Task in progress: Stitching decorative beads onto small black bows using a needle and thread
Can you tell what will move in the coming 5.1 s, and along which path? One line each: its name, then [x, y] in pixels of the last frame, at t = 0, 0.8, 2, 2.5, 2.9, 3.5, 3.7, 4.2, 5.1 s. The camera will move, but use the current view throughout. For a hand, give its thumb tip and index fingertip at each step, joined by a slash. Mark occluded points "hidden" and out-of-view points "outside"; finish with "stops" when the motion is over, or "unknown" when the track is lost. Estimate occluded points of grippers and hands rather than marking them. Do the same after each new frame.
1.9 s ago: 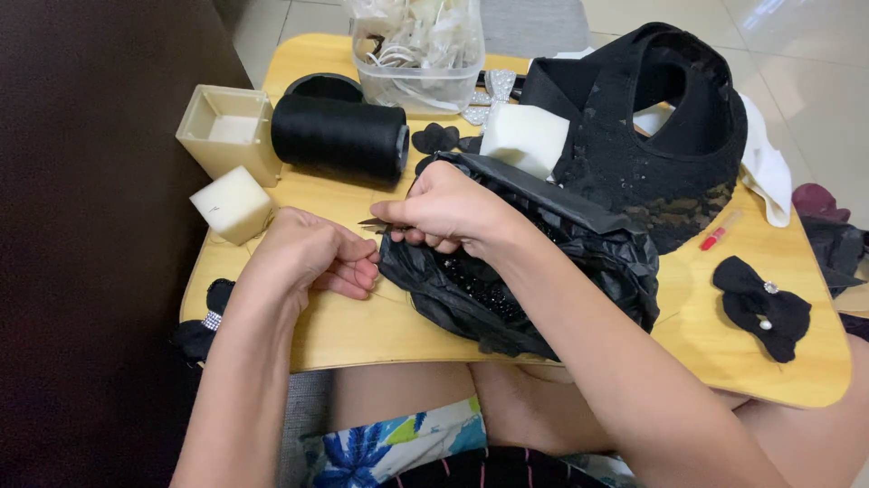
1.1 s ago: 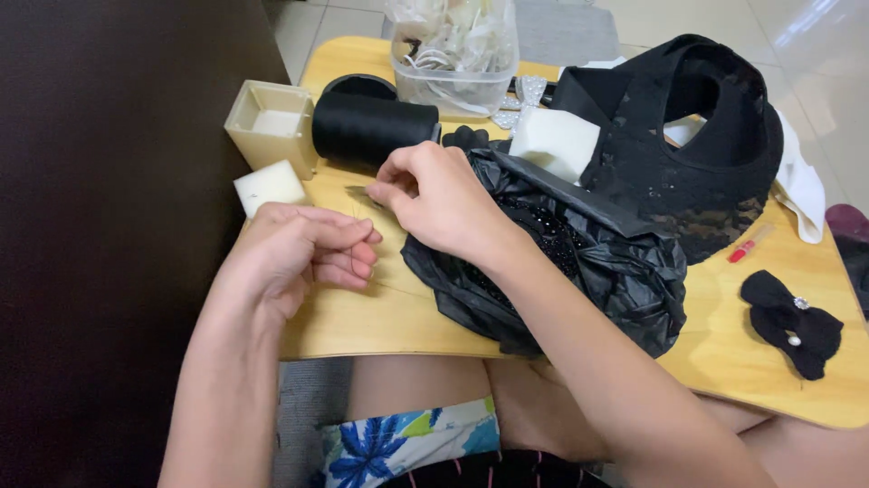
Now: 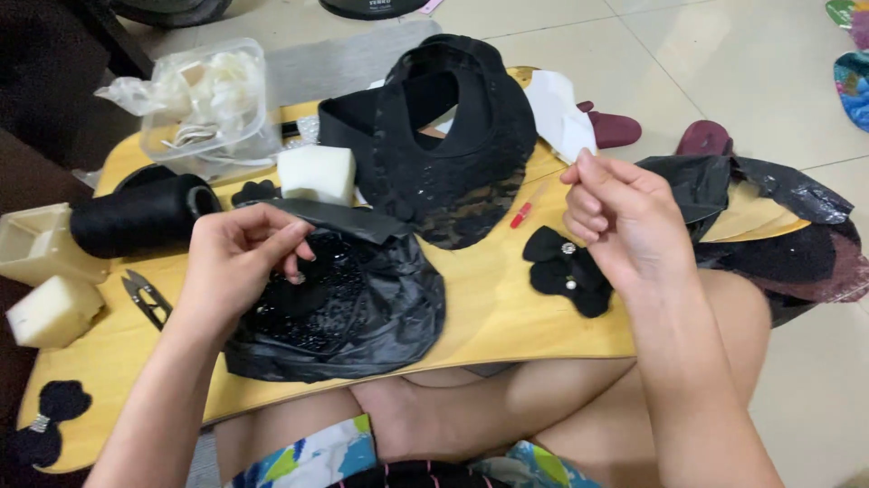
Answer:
sewing needle with black thread: [310, 226] hidden [234, 252] [272, 262] [282, 258] [312, 266] [311, 268] hidden hidden
left hand: [301, 228]/[306, 231] [167, 229]/[178, 222] [242, 273]/[254, 274] [265, 285]/[283, 300] [283, 285]/[290, 263] [292, 301]/[300, 296] [295, 302]/[301, 298] [198, 284]/[196, 281] [245, 303]/[247, 293]
right hand: [582, 150]/[568, 170] [623, 139]/[607, 159] [237, 254]/[254, 260] [285, 258]/[276, 265] [292, 259]/[286, 272] [311, 277]/[307, 284] [313, 280]/[308, 287] [430, 185]/[401, 209] [450, 193]/[435, 195]

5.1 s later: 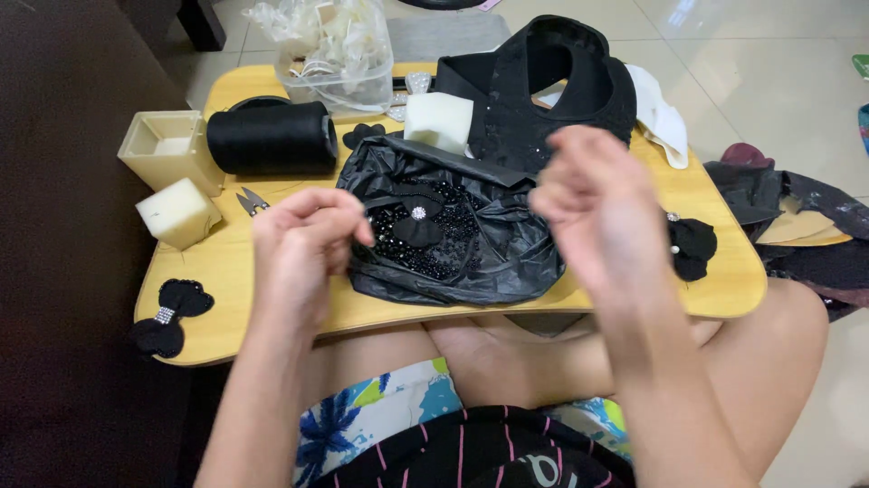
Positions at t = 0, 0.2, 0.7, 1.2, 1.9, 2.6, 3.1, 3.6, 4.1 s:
sewing needle with black thread: hidden [451, 189] [432, 209] [436, 204] [476, 196] [474, 213] [508, 179] [620, 141] [552, 148]
left hand: [352, 219]/[357, 209] [401, 214]/[406, 211] [416, 214]/[423, 213] [432, 218]/[434, 214] [428, 222]/[434, 226] [451, 248]/[462, 245] [455, 241]/[462, 239] [442, 230]/[458, 237] [426, 212]/[429, 205]
right hand: [575, 134]/[561, 135] [460, 193]/[451, 188] [439, 216]/[424, 195] [445, 213]/[443, 202] [478, 200]/[476, 209] [487, 214]/[486, 224] [514, 190]/[508, 177] [608, 148]/[610, 138] [557, 160]/[557, 148]

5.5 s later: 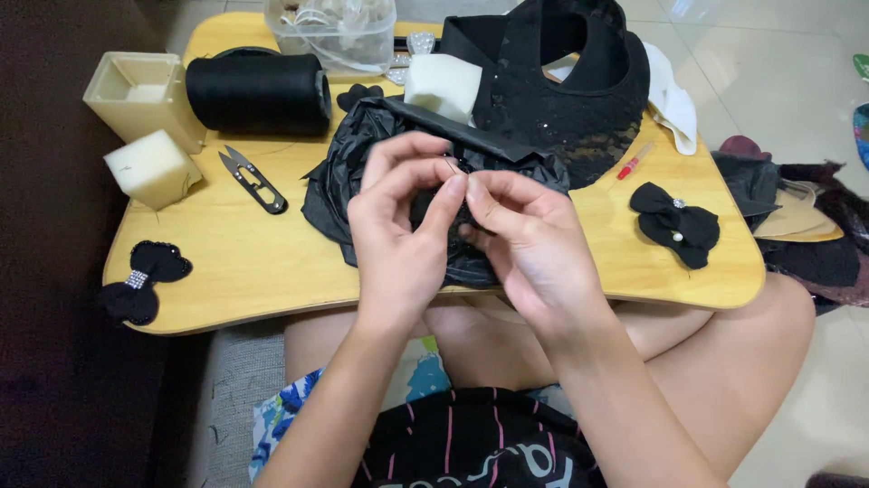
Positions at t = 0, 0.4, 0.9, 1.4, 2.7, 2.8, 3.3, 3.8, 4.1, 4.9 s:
sewing needle with black thread: [455, 165] [472, 179] [727, 121] [747, 139] [726, 157] [723, 156] [481, 187] [467, 197] [472, 193] [476, 192]
left hand: [459, 188]/[460, 182] [467, 204]/[462, 202] [364, 280]/[358, 284] [318, 287]/[321, 290] [292, 211]/[295, 207] [295, 211]/[298, 207] [484, 229]/[476, 227] [462, 222]/[461, 217] stops
right hand: [478, 192]/[466, 186] [478, 188]/[477, 180] [726, 115]/[729, 124] [748, 132]/[743, 140] [713, 170]/[717, 156] [711, 176]/[720, 157] [496, 200]/[476, 196] [472, 207]/[470, 244] [477, 204]/[473, 241] [484, 197]/[482, 239]

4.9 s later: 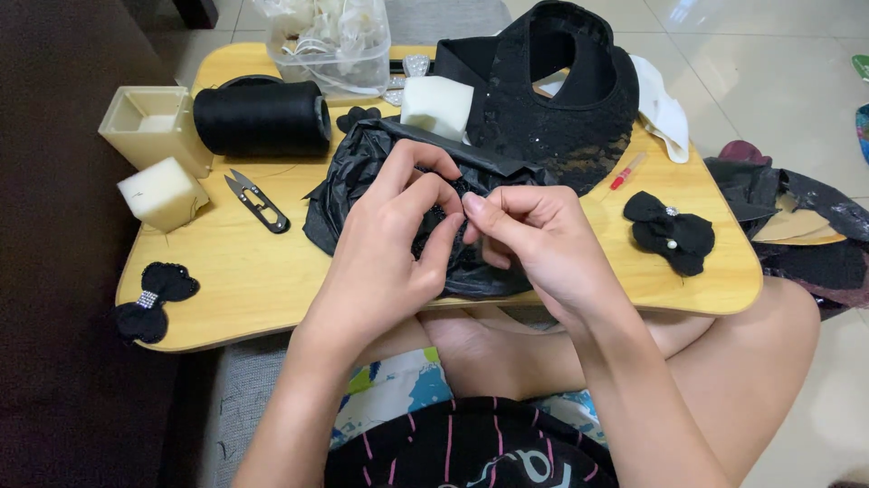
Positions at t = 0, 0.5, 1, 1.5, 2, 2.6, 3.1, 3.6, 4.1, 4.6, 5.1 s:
sewing needle with black thread: [464, 197] [460, 204] [480, 188] [466, 191] [452, 199] [471, 169] [448, 177] [455, 175] [446, 172] [442, 184] [441, 192]
left hand: [453, 226]/[450, 221] [438, 218]/[439, 208] [439, 199]/[440, 189] [459, 206]/[464, 196] [446, 193]/[452, 192] [447, 188]/[456, 169] [441, 178]/[446, 166] [452, 184]/[450, 163] [443, 177]/[443, 162] [432, 185]/[429, 180] [430, 196]/[440, 205]
right hand: [473, 202]/[472, 242] [466, 214]/[461, 240] [487, 194]/[477, 223] [476, 194]/[464, 223] [458, 212]/[450, 219] [494, 172]/[472, 174] [451, 184]/[439, 185] [456, 177]/[443, 175] [454, 173]/[441, 172] [447, 190]/[451, 179] [445, 199]/[443, 189]

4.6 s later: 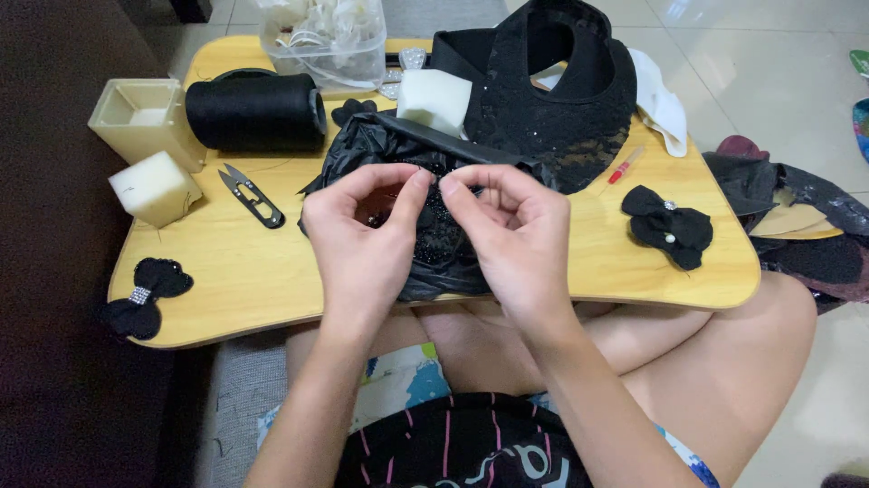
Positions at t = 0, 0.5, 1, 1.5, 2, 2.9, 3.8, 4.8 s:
sewing needle with black thread: [437, 180] [436, 188] [442, 210] [446, 191] [448, 195] [437, 204] [448, 213] [408, 197]
left hand: [427, 181]/[424, 176] [424, 192]/[434, 201] [426, 201]/[432, 213] [431, 204]/[441, 201] [438, 202]/[446, 216] [424, 210]/[427, 207] [433, 214]/[440, 217] [396, 197]/[401, 196]
right hand: [442, 186]/[446, 174] [440, 195]/[438, 185] [460, 202]/[452, 197] [451, 195]/[448, 183] [452, 198]/[451, 188] [476, 190]/[469, 155] [475, 196]/[468, 187] [515, 188]/[512, 198]

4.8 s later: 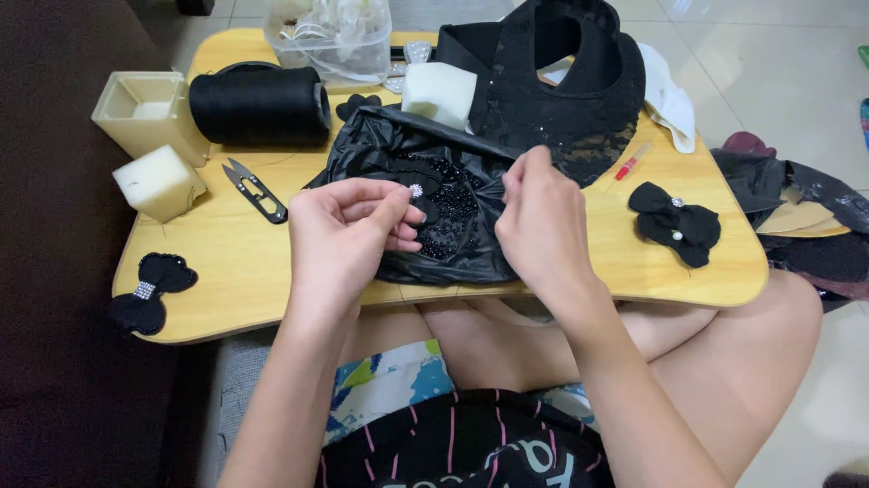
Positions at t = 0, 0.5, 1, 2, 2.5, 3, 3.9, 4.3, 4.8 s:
sewing needle with black thread: [410, 192] [420, 195] [426, 195] [441, 194] [448, 190] [435, 188] [428, 199] stops
left hand: [398, 193]/[402, 191] [409, 190]/[411, 191] [416, 202]/[423, 203] [422, 197]/[431, 211] [428, 203]/[441, 202] [421, 211]/[433, 197] [413, 213]/[431, 216] [417, 221]/[430, 221] [417, 191]/[435, 210]
right hand: [517, 184]/[514, 194] [435, 201]/[419, 203] [447, 204]/[424, 206] [450, 192]/[436, 194] [461, 181]/[451, 189] [449, 194]/[441, 204] [446, 208]/[433, 224] [444, 205]/[434, 222] [445, 199]/[437, 217]

